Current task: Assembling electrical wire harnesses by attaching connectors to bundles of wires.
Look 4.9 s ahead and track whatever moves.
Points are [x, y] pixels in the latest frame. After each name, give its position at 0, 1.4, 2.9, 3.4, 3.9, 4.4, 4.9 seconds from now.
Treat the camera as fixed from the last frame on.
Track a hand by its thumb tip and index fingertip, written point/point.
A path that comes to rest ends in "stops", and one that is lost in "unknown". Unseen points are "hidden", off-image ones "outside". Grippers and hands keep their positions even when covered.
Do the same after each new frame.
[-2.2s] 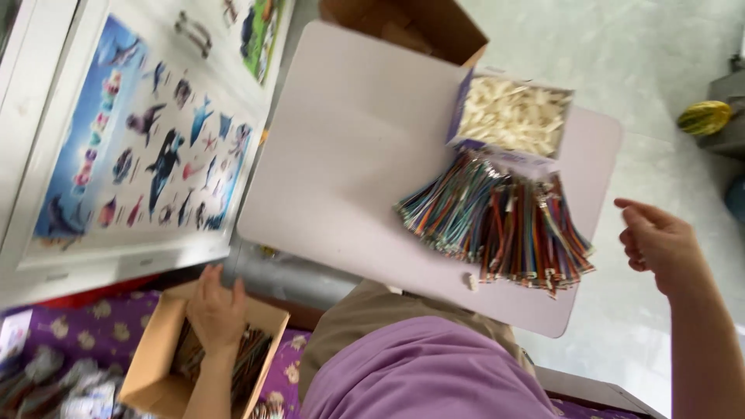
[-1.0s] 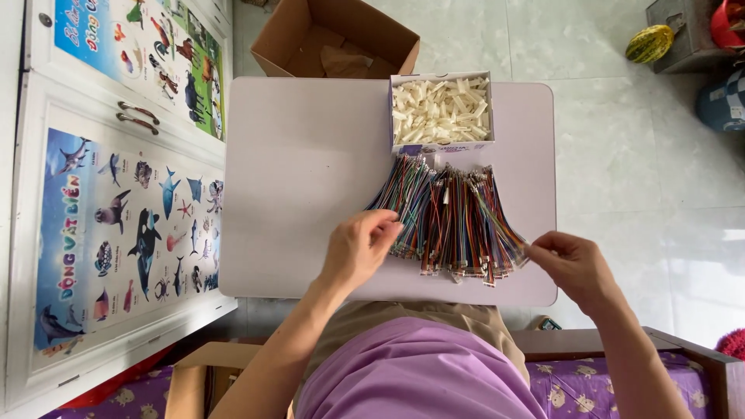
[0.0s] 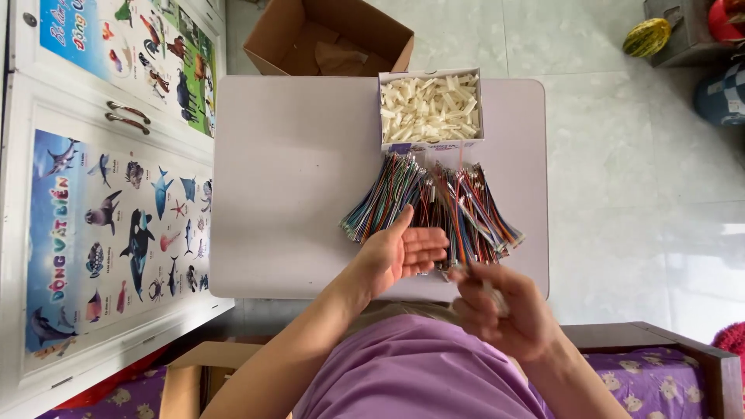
multicolored wire bundle: [454, 227] [402, 222] [411, 297] [410, 285] [411, 277] [416, 293] [396, 292]
left hand: [403, 209]/[434, 232] [418, 216]/[429, 222] [437, 253]/[448, 258] [439, 250]/[448, 252] [433, 244]/[437, 245] [436, 255]/[447, 253] [438, 240]/[449, 250]
right hand: [479, 263]/[458, 279] [435, 277]/[420, 287] [438, 226]/[428, 236] [444, 221]/[434, 229] [441, 223]/[435, 229] [438, 224]/[419, 235] [441, 210]/[426, 217]

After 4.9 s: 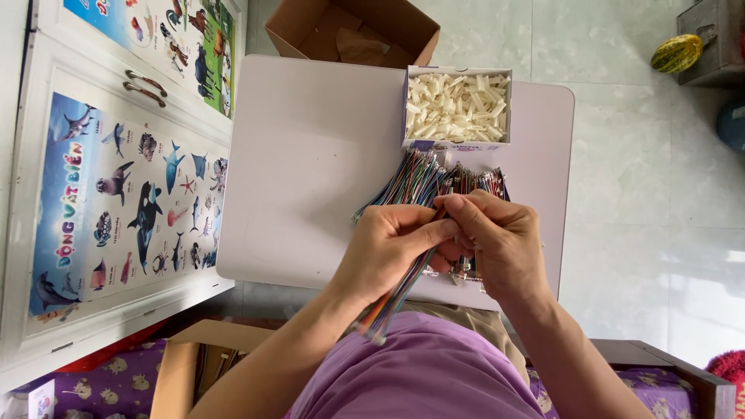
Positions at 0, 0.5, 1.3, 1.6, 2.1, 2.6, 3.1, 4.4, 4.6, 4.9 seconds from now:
multicolored wire bundle: [404, 280] [408, 269] [389, 267] [383, 277] [368, 283] [365, 281] [368, 276] [368, 273] [368, 274] [365, 267]
white plastic connector: hidden hidden [439, 225] [437, 241] [438, 253] [434, 249] [433, 249] [425, 246] [429, 244] [427, 250]
left hand: [451, 230]/[461, 241] [442, 219]/[456, 229] [421, 230]/[433, 237] [420, 245]/[429, 254] [413, 261]/[415, 278] [420, 259]/[419, 273] [421, 261]/[419, 269] [411, 249]/[419, 266] [410, 247]/[414, 260] [409, 255]/[398, 261]
right hand: [457, 200]/[440, 206] [454, 195]/[436, 207] [452, 225]/[437, 209] [450, 254]/[432, 242] [451, 251]/[436, 249] [448, 242]/[432, 247] [446, 246]/[436, 243] [434, 247]/[428, 246] stops

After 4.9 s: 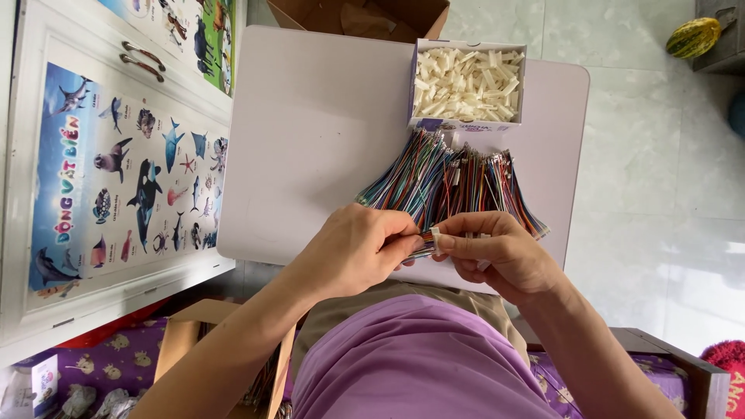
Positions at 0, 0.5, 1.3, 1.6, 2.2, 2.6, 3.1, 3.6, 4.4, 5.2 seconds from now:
multicolored wire bundle: [372, 253] [380, 244] [374, 241] [374, 241] [373, 245] [371, 239] [381, 226] [380, 225] [375, 227] [382, 231]
white plastic connector: [436, 237] [441, 232] [436, 228] [436, 225] [431, 227] [430, 221] [447, 210] [444, 213] [439, 214] [437, 219]
handful of white connectors: hidden [478, 262] hidden hidden hidden [467, 255] [477, 243] [478, 247] [472, 252] [470, 255]
left hand: [418, 242]/[406, 247] [419, 232]/[419, 242] [419, 241]/[405, 253] [416, 242]/[402, 251] [420, 242]/[405, 253] [423, 234]/[420, 245] [422, 244]/[411, 240] [418, 237]/[407, 236] [412, 232]/[403, 233] [420, 236]/[416, 232]
right hand: [446, 237]/[438, 236] [444, 233]/[435, 232] [441, 232]/[433, 229] [441, 230]/[434, 229] [435, 232]/[430, 229] [439, 224]/[432, 224] [456, 207]/[450, 212] [455, 212]/[449, 213] [448, 215]/[441, 214] [445, 220]/[436, 220]

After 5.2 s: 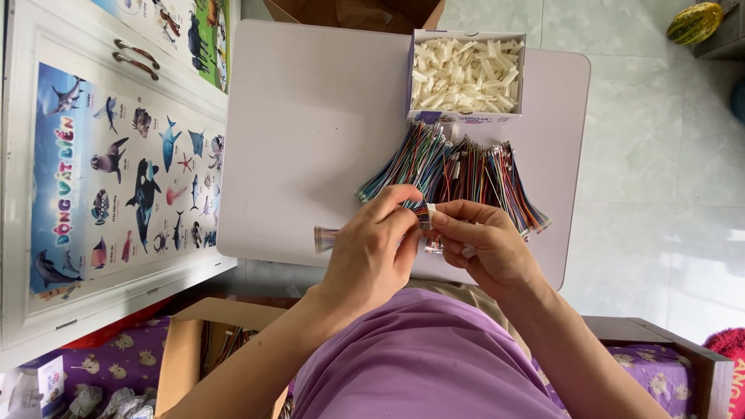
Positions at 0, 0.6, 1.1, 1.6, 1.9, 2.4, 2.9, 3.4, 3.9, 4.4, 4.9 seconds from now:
multicolored wire bundle: [375, 228] [372, 236] [336, 176] [328, 180] stops
multicolored wire bundle: hidden hidden [526, 200] [492, 178] [465, 172] [426, 247] [428, 254] [417, 252] [413, 253] [411, 260] [398, 246]
white plastic connector: [431, 214] [427, 211] [335, 136] stops
handful of white connectors: [468, 250] [465, 250] [487, 261] [509, 272] [511, 256] [515, 226] [499, 220] [498, 223] [490, 228] stops
left hand: [417, 231]/[412, 227] [416, 229]/[412, 216] [357, 173]/[343, 144] [481, 230]/[496, 229] [459, 209]/[470, 210] [458, 202]/[468, 206] [463, 219]/[471, 224] [453, 215]/[462, 216] [448, 207]/[462, 215] [447, 217]/[459, 224] [431, 212]/[444, 213]
right hand: [442, 215]/[433, 215] [440, 210]/[428, 213] [531, 226]/[549, 223] [495, 236]/[476, 249] [456, 247]/[450, 265] [496, 184]/[471, 202] [478, 180]/[463, 199] [485, 177]/[456, 195] [476, 178]/[448, 195] [479, 184]/[453, 210] [477, 194]/[436, 183]

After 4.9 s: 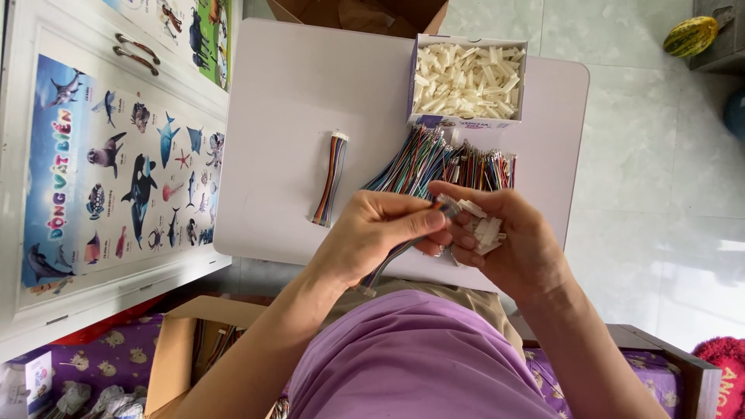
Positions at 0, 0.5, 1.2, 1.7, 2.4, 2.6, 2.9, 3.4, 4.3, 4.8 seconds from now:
multicolored wire bundle: [399, 248] [385, 270] [379, 266] [376, 263] [375, 257] [378, 258] [378, 251] [383, 244] [353, 178] [353, 178]
multicolored wire bundle: hidden hidden hidden hidden hidden hidden hidden hidden [471, 205] [465, 175]
white plastic connector: [470, 208] [456, 229] [451, 235] [448, 232] [438, 235] [442, 234] [441, 236] [438, 224] [377, 139] [377, 139]
handful of white connectors: [488, 235] [499, 255] [501, 261] [490, 234] [474, 238] [479, 236] [474, 236] [473, 237] [485, 258] [491, 271]
left hand: [433, 215]/[445, 217] [438, 249]/[437, 262] [439, 248]/[435, 259] [438, 246]/[438, 253] [431, 244]/[430, 253] [430, 246]/[429, 258] [429, 246]/[425, 254] [420, 229]/[412, 239] [470, 222]/[496, 223] [468, 239]/[485, 225]
right hand: [479, 198]/[438, 186] [467, 234]/[454, 221] [468, 234]/[451, 224] [457, 236]/[448, 224] [442, 237]/[437, 230] [445, 241]/[439, 233] [438, 239]/[432, 230] [449, 226]/[440, 221] [497, 255]/[500, 268] [476, 237]/[465, 250]

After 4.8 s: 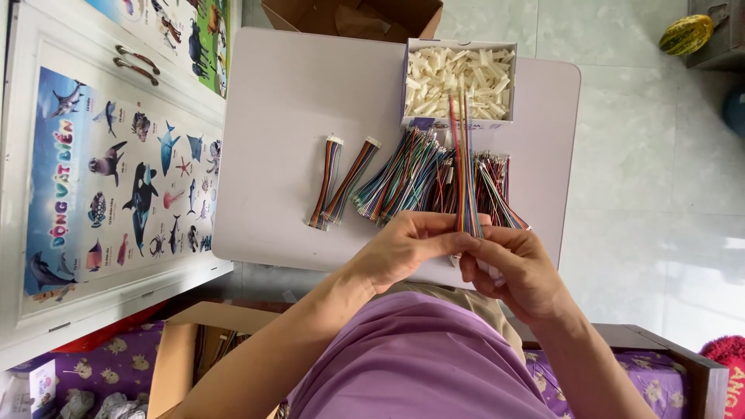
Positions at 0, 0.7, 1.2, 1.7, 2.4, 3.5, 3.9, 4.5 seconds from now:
multicolored wire bundle: [463, 175] [430, 258] [429, 265] [410, 255] [418, 252] [409, 267] [397, 270] [382, 273]
white plastic connector: hidden hidden hidden hidden hidden [450, 226] [465, 237] [451, 247]
handful of white connectors: [491, 270] [508, 232] [499, 229] [485, 238] [484, 237] [479, 260] [483, 268] [495, 268]
left hand: [467, 238]/[484, 224] [461, 221]/[472, 223] [459, 226]/[472, 226] [446, 211]/[460, 221] [446, 217]/[461, 221] [442, 248]/[451, 253] [433, 246]/[443, 250] [435, 257]/[430, 272]
right hand: [475, 237]/[465, 249] [496, 180]/[457, 195] [477, 187]/[457, 211] [470, 186]/[445, 201] [472, 188]/[446, 201] [467, 230]/[449, 208] [459, 238]/[447, 230] [465, 244]/[449, 239]

